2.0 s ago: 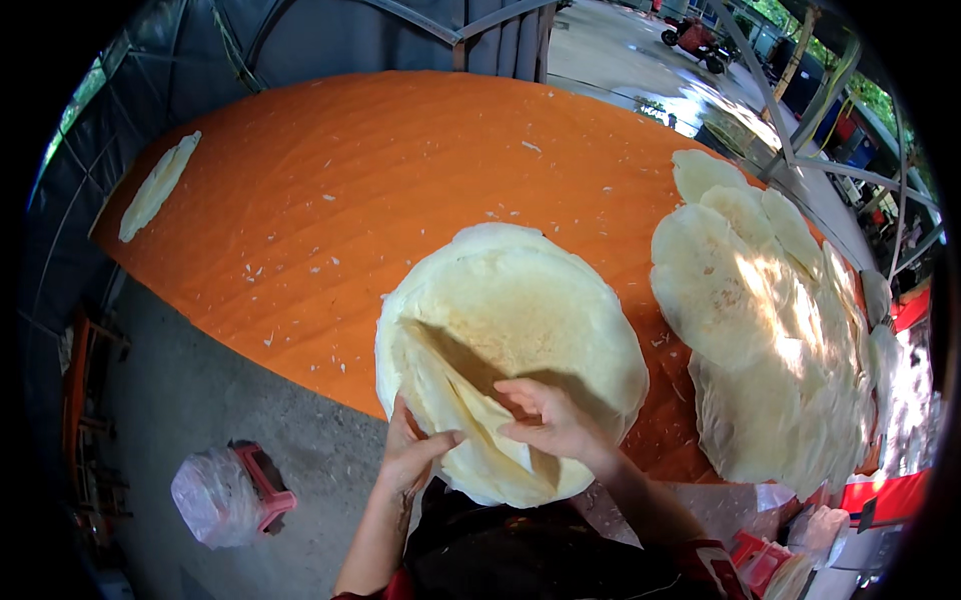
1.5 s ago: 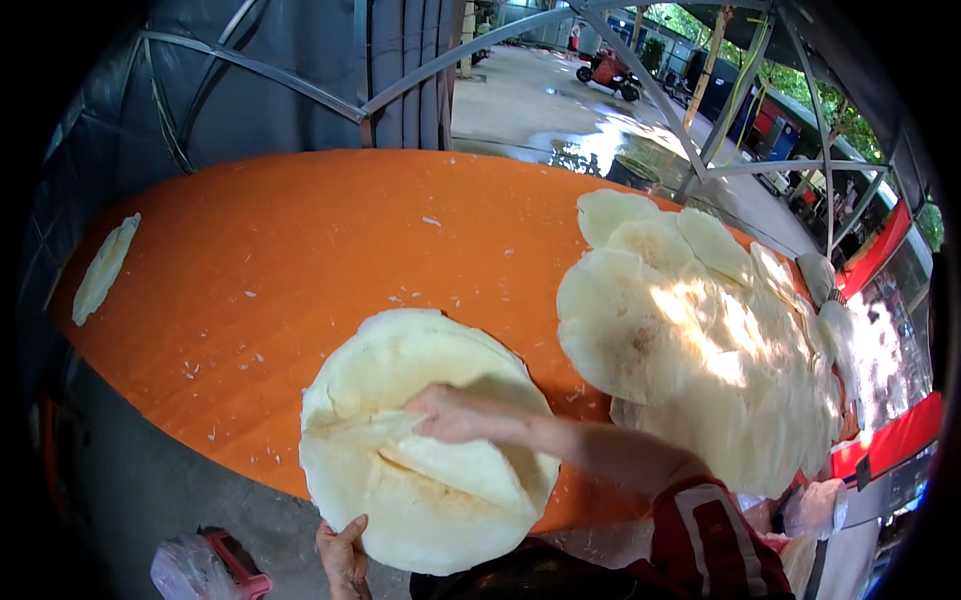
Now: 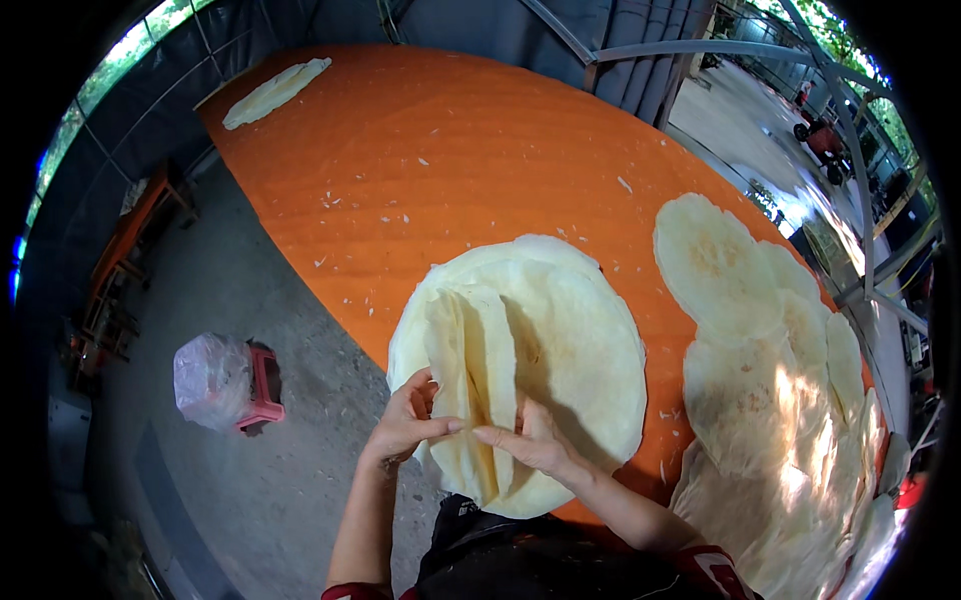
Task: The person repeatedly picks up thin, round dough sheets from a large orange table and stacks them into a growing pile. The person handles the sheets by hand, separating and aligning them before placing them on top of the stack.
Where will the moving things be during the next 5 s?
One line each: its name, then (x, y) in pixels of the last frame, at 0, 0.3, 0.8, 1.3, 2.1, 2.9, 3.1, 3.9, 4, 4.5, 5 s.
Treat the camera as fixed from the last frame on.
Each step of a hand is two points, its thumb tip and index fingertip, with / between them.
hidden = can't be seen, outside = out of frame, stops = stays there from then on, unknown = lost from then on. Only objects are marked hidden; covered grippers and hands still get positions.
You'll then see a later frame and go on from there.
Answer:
thin round dough sheet: (493, 382) (476, 381) (565, 332) (743, 204) (729, 222) stops
thin round dough sheet: hidden hidden hidden hidden (505, 386) (782, 424) (814, 416) (829, 490) (856, 479) (698, 471) (671, 486)
thin round dough sheet: hidden hidden hidden hidden hidden hidden hidden (596, 270) (594, 222) (718, 264) (705, 374)
left hand: (463, 429)/(452, 366) (450, 423)/(450, 380) (409, 414)/(408, 394) (384, 423)/(396, 411) (429, 439)/(446, 419) (419, 445)/(395, 427) (539, 446)/(542, 448) (665, 188)/(668, 177) (686, 134)/(685, 126) (754, 366)/(776, 362) (433, 320)/(421, 290)
right hand: (477, 441)/(488, 388) (471, 428)/(484, 383) (607, 310)/(589, 278) (800, 247)/(797, 252) (526, 419)/(528, 403) (827, 400)/(825, 382) (871, 375)/(868, 359) (859, 452)/(861, 436) (881, 452)/(881, 433) (695, 564)/(700, 558) (699, 527)/(696, 529)

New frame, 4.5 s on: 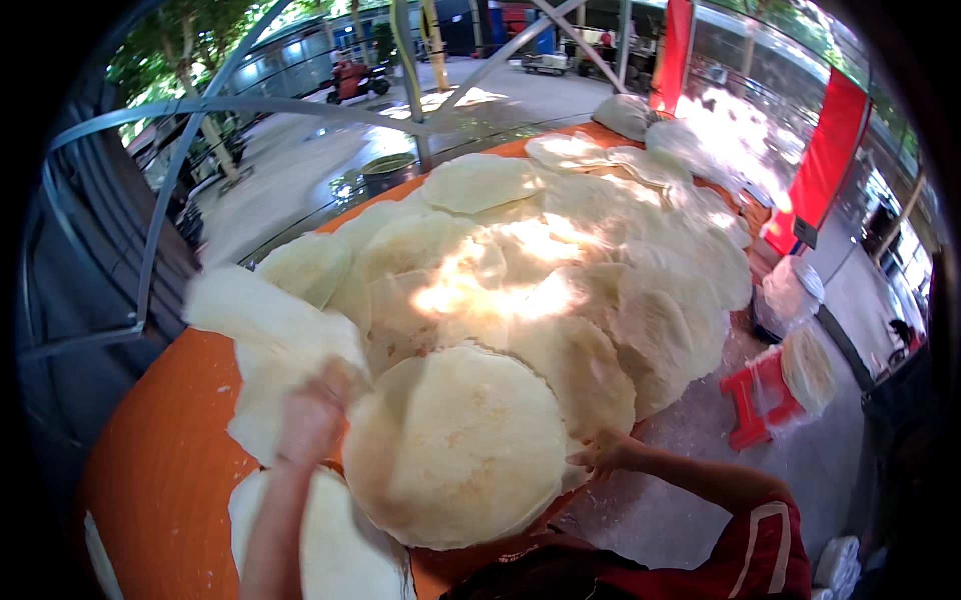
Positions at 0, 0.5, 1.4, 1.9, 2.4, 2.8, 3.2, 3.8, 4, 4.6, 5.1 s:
stack of round dough sheets: (323, 543) (323, 543) (323, 543) (302, 561) (311, 559) (307, 562) (309, 561) (308, 563) (250, 577) (227, 596) (232, 595)
thin round dough sheet: (458, 447) (454, 487) (454, 487) (454, 487) (454, 487) (454, 487) (454, 487) (454, 487) hidden hidden hidden
thin round dough sheet: (282, 357) (390, 385) (390, 385) (390, 385) (390, 385) (390, 385) (390, 385) (390, 385) (390, 385) (390, 385) hidden
thin round dough sheet: hidden hidden hidden hidden hidden hidden hidden (261, 565) (260, 538) (322, 543) (322, 543)
left hand: (334, 398)/(339, 370) (272, 597)/(250, 593) outside outside/(253, 592) outside/(254, 587) outside/(248, 585) outside/(249, 584) outside/(243, 576) outside/(193, 582) outside outside
right hand: (581, 452)/(584, 437) (527, 453)/(533, 451) outside outside/(263, 592) outside/(295, 582) outside/(297, 585) outside/(298, 587) (278, 581)/(278, 564) (287, 526)/(294, 498) (250, 590)/(244, 535) outside/(200, 585)

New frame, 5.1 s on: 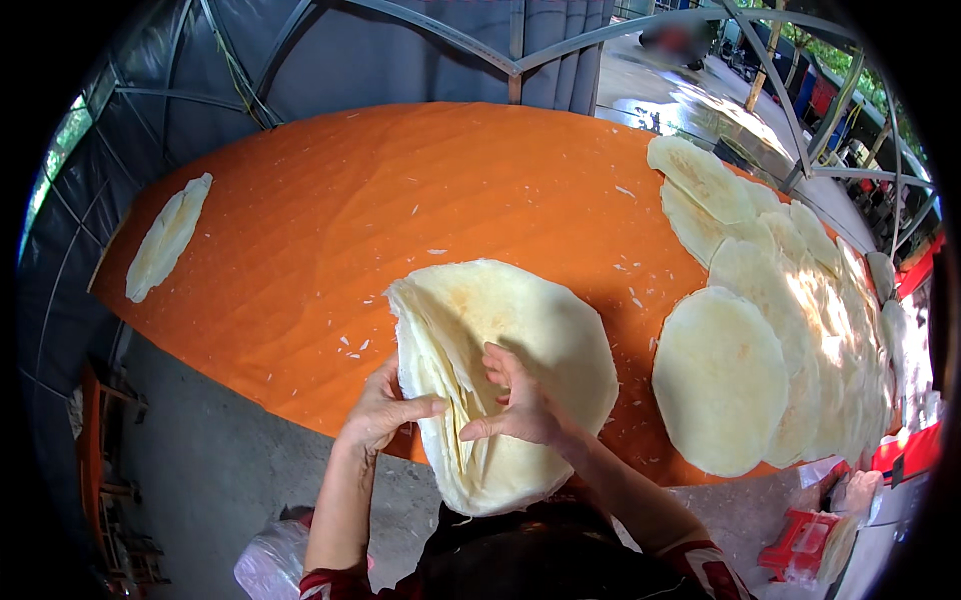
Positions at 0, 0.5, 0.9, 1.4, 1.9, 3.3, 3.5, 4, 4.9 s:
stack of round dough sheets: (506, 382) (498, 381) (480, 383) (528, 370) (506, 381) (503, 381) (503, 382) (500, 382) (477, 393)
thin round dough sheet: hidden (460, 373) (611, 245) (671, 264) stops
thin round dough sheet: hidden hidden hidden hidden hidden hidden hidden (471, 385) (499, 327)
left hand: (445, 404)/(432, 350) (432, 405)/(424, 353) (366, 436)/(369, 404) (469, 394)/(451, 329) (466, 404)/(430, 345) (476, 436)/(428, 357) (473, 439)/(423, 357) (446, 434)/(408, 356) (383, 424)/(373, 404)
right hand: (463, 434)/(491, 345) (457, 401)/(464, 358) (684, 194)/(668, 173) (495, 411)/(508, 315) (463, 426)/(470, 347) (470, 418)/(457, 397) (471, 428)/(456, 397) (473, 412)/(461, 402) (509, 276)/(486, 263)

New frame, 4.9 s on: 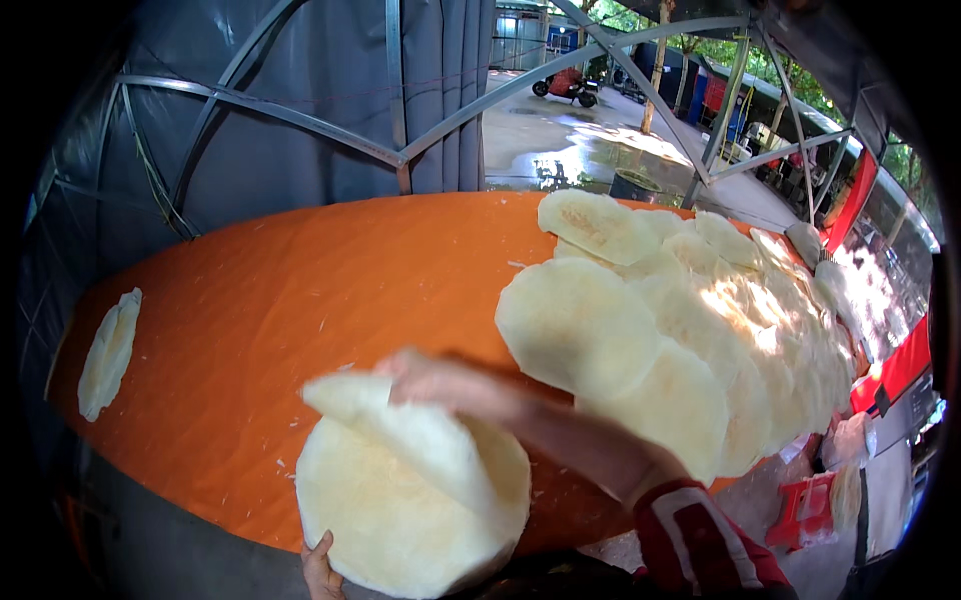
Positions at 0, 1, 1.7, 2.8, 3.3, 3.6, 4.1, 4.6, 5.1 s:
stack of round dough sheets: (408, 495) (410, 467) (390, 483) (276, 469) (282, 469) (282, 470) (231, 433) (210, 419) (222, 428)
thin round dough sheet: (413, 432) (535, 237) stops
thin round dough sheet: hidden hidden (361, 512) (501, 438) stops
thin round dough sheet: hidden hidden hidden hidden hidden (261, 464) (409, 342) (361, 341) (361, 341)
left hand: (333, 536)/(321, 519) (366, 518)/(330, 472) (336, 539)/(318, 507) (239, 505)/(241, 455) (247, 509)/(243, 469) (238, 492)/(242, 469) (169, 430)/(171, 413) (176, 437)/(179, 399) (187, 455)/(189, 429)
right hand: (396, 399)/(375, 390) (387, 539)/(371, 440) (375, 528)/(364, 505) (250, 521)/(282, 448) (266, 515)/(277, 483) (274, 499)/(281, 487) (473, 276)/(489, 281) (199, 456)/(221, 396) (203, 466)/(203, 448)

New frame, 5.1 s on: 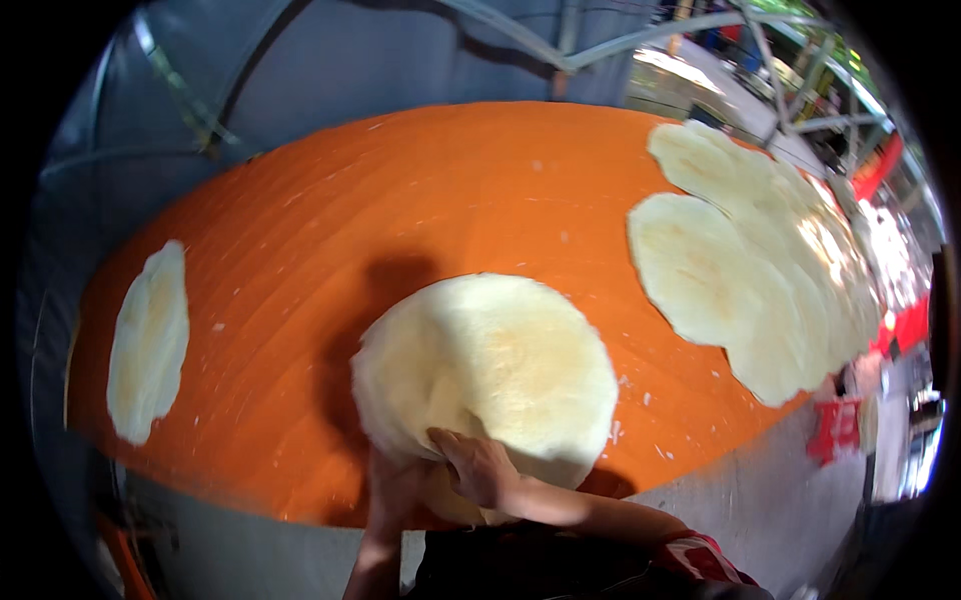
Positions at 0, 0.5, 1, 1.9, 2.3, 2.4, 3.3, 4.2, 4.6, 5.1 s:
stack of round dough sheets: (488, 390) (453, 403) (459, 403) (430, 401) (434, 401) (435, 402) (433, 402) (444, 406) (457, 403) (483, 405)
thin round dough sheet: (466, 397) (705, 351) (694, 361) stops
left hand: (432, 456)/(412, 413) (337, 464)/(339, 423) (425, 448)/(371, 373) (422, 490)/(405, 421) (442, 491)/(407, 418) (441, 490)/(406, 418) (431, 485)/(405, 430) (438, 469)/(403, 419) (390, 482)/(386, 441) (403, 460)/(409, 419)
right hand: (456, 459)/(442, 433) (769, 366)/(787, 348) (421, 482)/(437, 386) (440, 515)/(431, 414) (453, 497)/(446, 413) (454, 493)/(448, 413) (440, 503)/(428, 436) (457, 546)/(452, 539) (410, 519)/(416, 514) (655, 512)/(661, 506)

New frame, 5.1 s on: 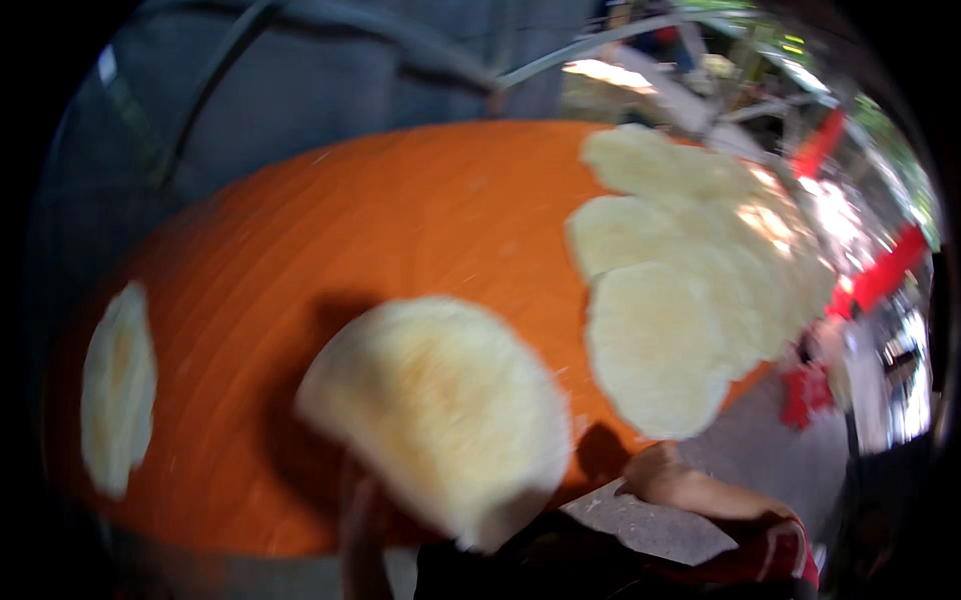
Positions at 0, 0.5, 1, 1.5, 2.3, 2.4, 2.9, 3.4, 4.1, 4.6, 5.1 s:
stack of round dough sheets: (438, 412) (404, 412) (400, 410) (388, 439) (405, 393) (405, 401) (385, 434) (372, 436) (373, 409) (362, 458) (379, 375)
thin round dough sheet: hidden (418, 422) (398, 435) (440, 320) (564, 186) (564, 186) (564, 186) (564, 186) (564, 186) (564, 186) hidden
thin round dough sheet: hidden hidden hidden hidden hidden hidden (422, 306) (511, 115) (533, 153) stops
thin round dough sheet: hidden hidden hidden hidden hidden hidden hidden hidden (362, 431) (394, 300) (574, 261)
left hand: (370, 481)/(366, 439) (407, 481)/(357, 432) (395, 487)/(351, 438) (352, 513)/(333, 494) (394, 473)/(345, 436) (389, 485)/(346, 448) (324, 511)/(318, 493) (301, 533)/(309, 506) (385, 481)/(344, 454) (330, 532)/(326, 513) (316, 322)/(293, 256)
right hand: (633, 487)/(637, 480) (441, 486)/(444, 422) (432, 492)/(415, 450) (480, 274)/(454, 232) (399, 496)/(372, 442) (411, 484)/(391, 442) (437, 241)/(428, 231) (571, 121)/(571, 134) (407, 492)/(387, 469) (469, 268)/(458, 267) (669, 284)/(688, 270)

